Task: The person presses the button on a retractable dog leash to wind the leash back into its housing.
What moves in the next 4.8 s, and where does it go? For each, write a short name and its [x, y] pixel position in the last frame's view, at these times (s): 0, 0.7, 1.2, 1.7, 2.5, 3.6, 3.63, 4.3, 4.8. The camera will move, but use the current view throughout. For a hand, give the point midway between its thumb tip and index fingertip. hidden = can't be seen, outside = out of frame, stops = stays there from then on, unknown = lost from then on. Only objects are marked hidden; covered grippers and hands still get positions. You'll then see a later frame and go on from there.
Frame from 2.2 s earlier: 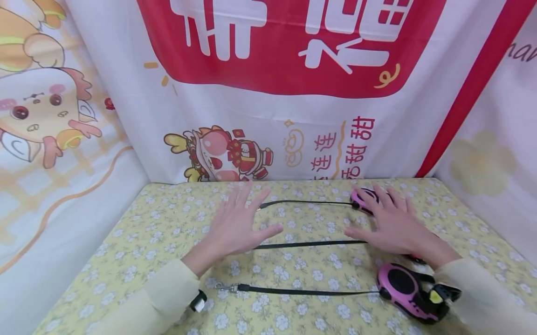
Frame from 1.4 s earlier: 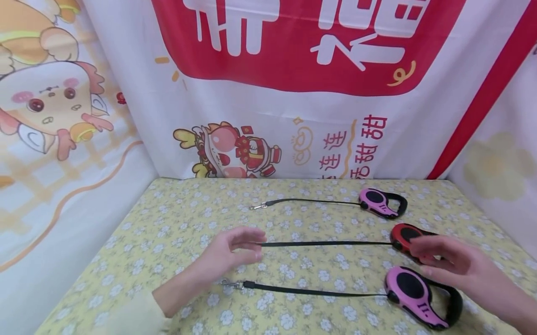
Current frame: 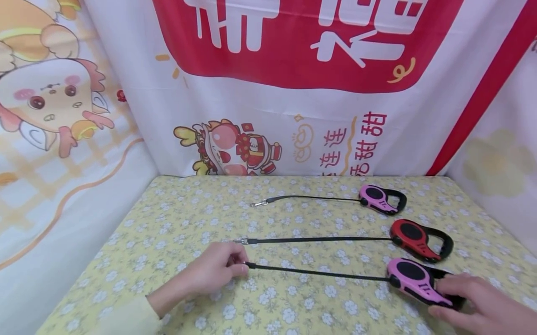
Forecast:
pink retractable leash: [420, 283] [400, 220] [389, 184] [388, 182] [395, 172] stops
left hand: [245, 269] [240, 204] [240, 175] [241, 172] [245, 168] [249, 170] stops
right hand: [427, 304] [410, 236] [390, 199] [387, 198] [392, 187] [390, 183] stops

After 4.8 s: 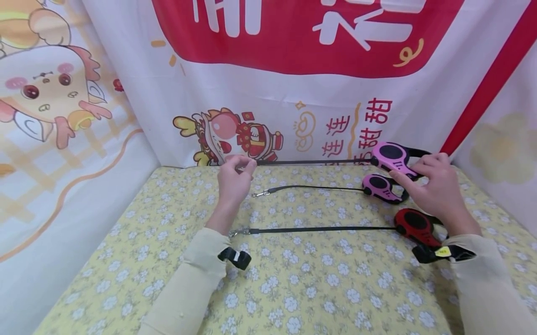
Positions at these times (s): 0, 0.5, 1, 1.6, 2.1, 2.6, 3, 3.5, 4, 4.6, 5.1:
pink retractable leash: [398, 159] [397, 160] [395, 160] [393, 160] [392, 161] [391, 162] [390, 161] [387, 164] [384, 164] stops
right hand: [393, 173] [393, 173] [391, 174] [389, 174] [387, 175] [386, 176] [385, 176] [382, 178] stops

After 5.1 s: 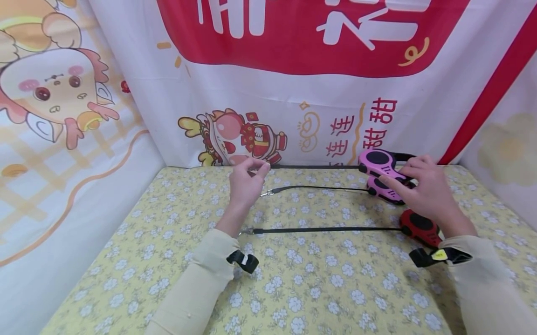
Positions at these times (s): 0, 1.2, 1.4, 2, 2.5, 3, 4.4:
pink retractable leash: [385, 166] [382, 167] [383, 167] [381, 167] [380, 167] [378, 167] [373, 170]
right hand: [382, 180] [379, 182] [378, 181] [378, 181] [376, 181] [375, 180] [370, 186]

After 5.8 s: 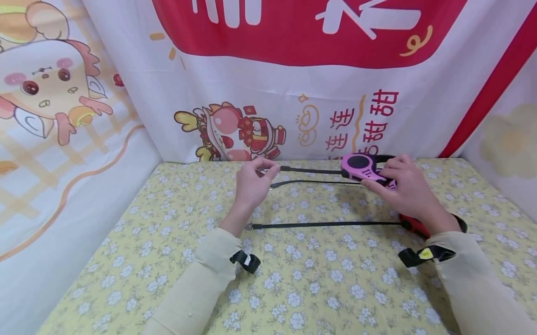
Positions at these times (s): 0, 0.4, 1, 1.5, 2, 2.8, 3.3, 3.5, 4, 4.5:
pink retractable leash: [367, 169] [365, 170] [364, 171] [362, 171] [359, 173] [357, 175] [355, 175] [353, 175] stops
left hand: [274, 166] [276, 167] [278, 169] [280, 170] [283, 173] [286, 176] [287, 177] [288, 178] [290, 181] [291, 182]
right hand: [364, 181] [363, 181] [361, 181] [359, 181] [357, 183] [355, 186] [354, 188] [353, 189] stops

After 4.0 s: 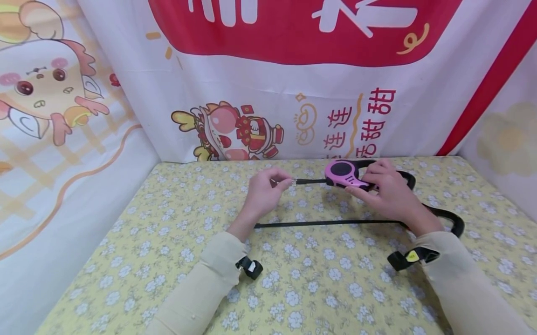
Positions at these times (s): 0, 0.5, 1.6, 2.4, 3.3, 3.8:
pink retractable leash: [348, 175] [347, 175] [344, 177] [344, 174] [360, 164] [391, 186]
left hand: [288, 180] [289, 181] [292, 184] [292, 184] [292, 177] [329, 188]
right hand: [349, 190] [349, 191] [346, 194] [346, 191] [360, 181] [395, 208]

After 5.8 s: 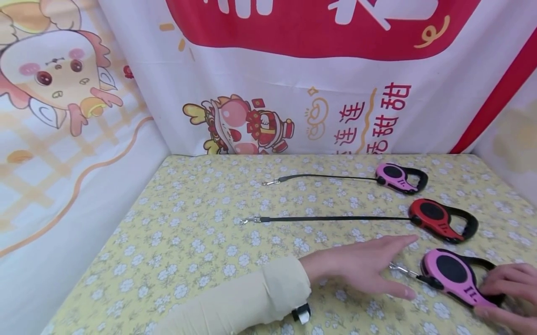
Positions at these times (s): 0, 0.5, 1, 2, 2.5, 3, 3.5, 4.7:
red retractable leash: [441, 220] [441, 220] [441, 220] [442, 220] [445, 208] [439, 166] [430, 145] [430, 145]
left hand: [410, 260] [375, 236] [304, 205] [261, 217] [258, 188] [247, 145] [238, 143] [238, 140]
right hand: [472, 304] [467, 295] [448, 238] [441, 236] [441, 223] [429, 180] [420, 167] [422, 160]

